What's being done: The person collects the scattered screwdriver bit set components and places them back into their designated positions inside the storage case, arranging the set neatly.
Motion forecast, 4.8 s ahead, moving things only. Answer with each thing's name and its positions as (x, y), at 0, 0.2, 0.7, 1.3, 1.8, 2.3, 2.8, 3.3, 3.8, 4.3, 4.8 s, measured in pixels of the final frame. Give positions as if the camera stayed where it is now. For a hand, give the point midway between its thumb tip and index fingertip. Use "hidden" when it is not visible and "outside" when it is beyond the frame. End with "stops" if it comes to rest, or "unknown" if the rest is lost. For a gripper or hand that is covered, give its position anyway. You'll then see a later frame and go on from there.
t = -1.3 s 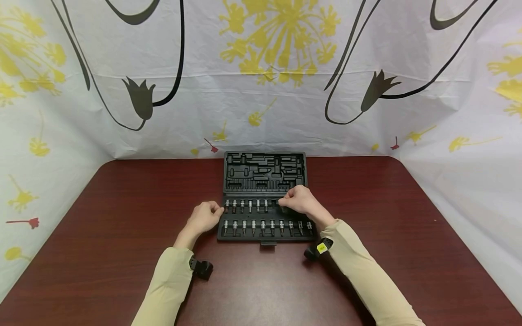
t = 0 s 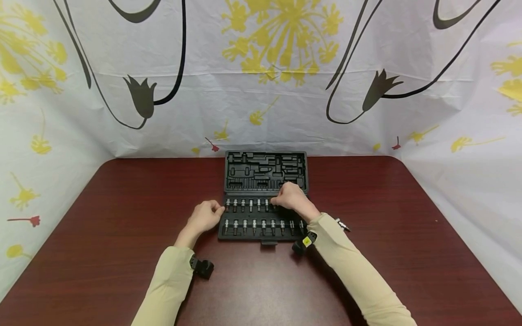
silver screwdriver bit socket: (342, 225) (342, 225) (342, 225) (342, 225) (342, 225) (342, 225) (342, 225) (342, 225) (344, 225) (345, 224) (340, 215)
right hand: (282, 202) (283, 201) (282, 204) (287, 199) (300, 204) (317, 209) (336, 216) (347, 223) (350, 225) (352, 224) (346, 216)

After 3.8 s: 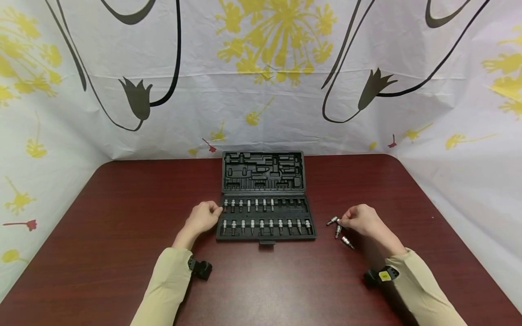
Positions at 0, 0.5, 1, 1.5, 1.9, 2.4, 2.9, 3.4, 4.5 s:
silver screwdriver bit socket: (341, 223) (342, 222) (337, 213) (324, 206) (313, 203) (299, 200) (288, 199) (281, 202) (281, 204)
right hand: (347, 223) (349, 222) (343, 214) (329, 207) (318, 203) (304, 200) (294, 200) stops

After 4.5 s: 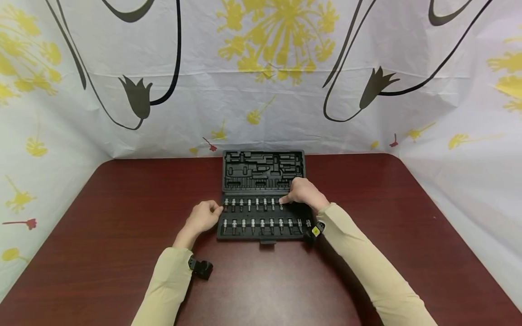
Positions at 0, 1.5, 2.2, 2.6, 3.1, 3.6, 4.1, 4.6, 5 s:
silver screwdriver bit socket: (333, 220) (333, 220) (333, 221) (331, 221) (328, 215) (314, 207) (296, 203) (287, 203) (288, 204)
right hand: (291, 200) (332, 212) (343, 220) (340, 218) (337, 213) (323, 206) (306, 199) (296, 199) (296, 200)

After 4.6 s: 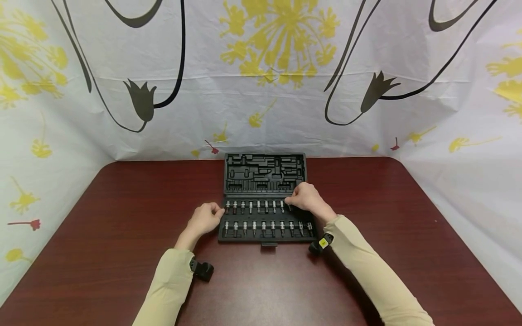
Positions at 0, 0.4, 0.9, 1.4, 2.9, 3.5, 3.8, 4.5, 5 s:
silver screwdriver bit socket: (340, 234) (340, 234) (340, 234) (340, 234) (340, 234) (340, 234) (340, 235) (339, 234) (326, 220)
right hand: (297, 201) (297, 202) (297, 204) (298, 204) (325, 211) (347, 226) (349, 232) (346, 231) (333, 217)

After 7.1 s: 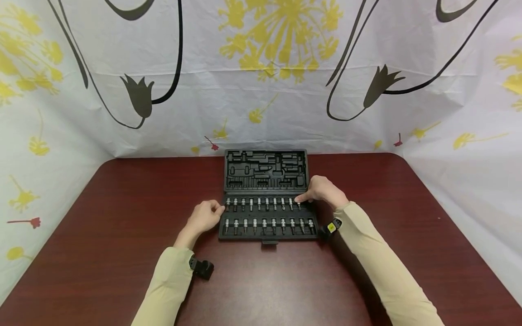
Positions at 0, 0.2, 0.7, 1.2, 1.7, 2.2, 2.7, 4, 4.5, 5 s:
silver screwdriver bit socket: (351, 242) (351, 242) (351, 242) (351, 242) (351, 242) (351, 242) (352, 243) (310, 207) (307, 202) (307, 204)
right hand: (307, 201) (306, 201) (312, 199) (323, 206) (340, 219) (353, 236) (357, 243) (316, 203) stops

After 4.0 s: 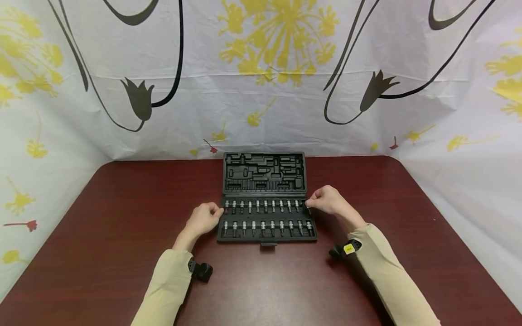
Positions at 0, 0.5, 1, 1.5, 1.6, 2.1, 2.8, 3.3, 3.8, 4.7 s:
left hand: (226, 214) (226, 213) (226, 213) (223, 204) (221, 189) (227, 153) (223, 151) (222, 154) (222, 161) (222, 176)
right hand: (314, 205) (312, 202) (311, 205) (314, 192) (315, 180) (309, 153) (314, 149) (317, 153) (321, 164) (324, 178)

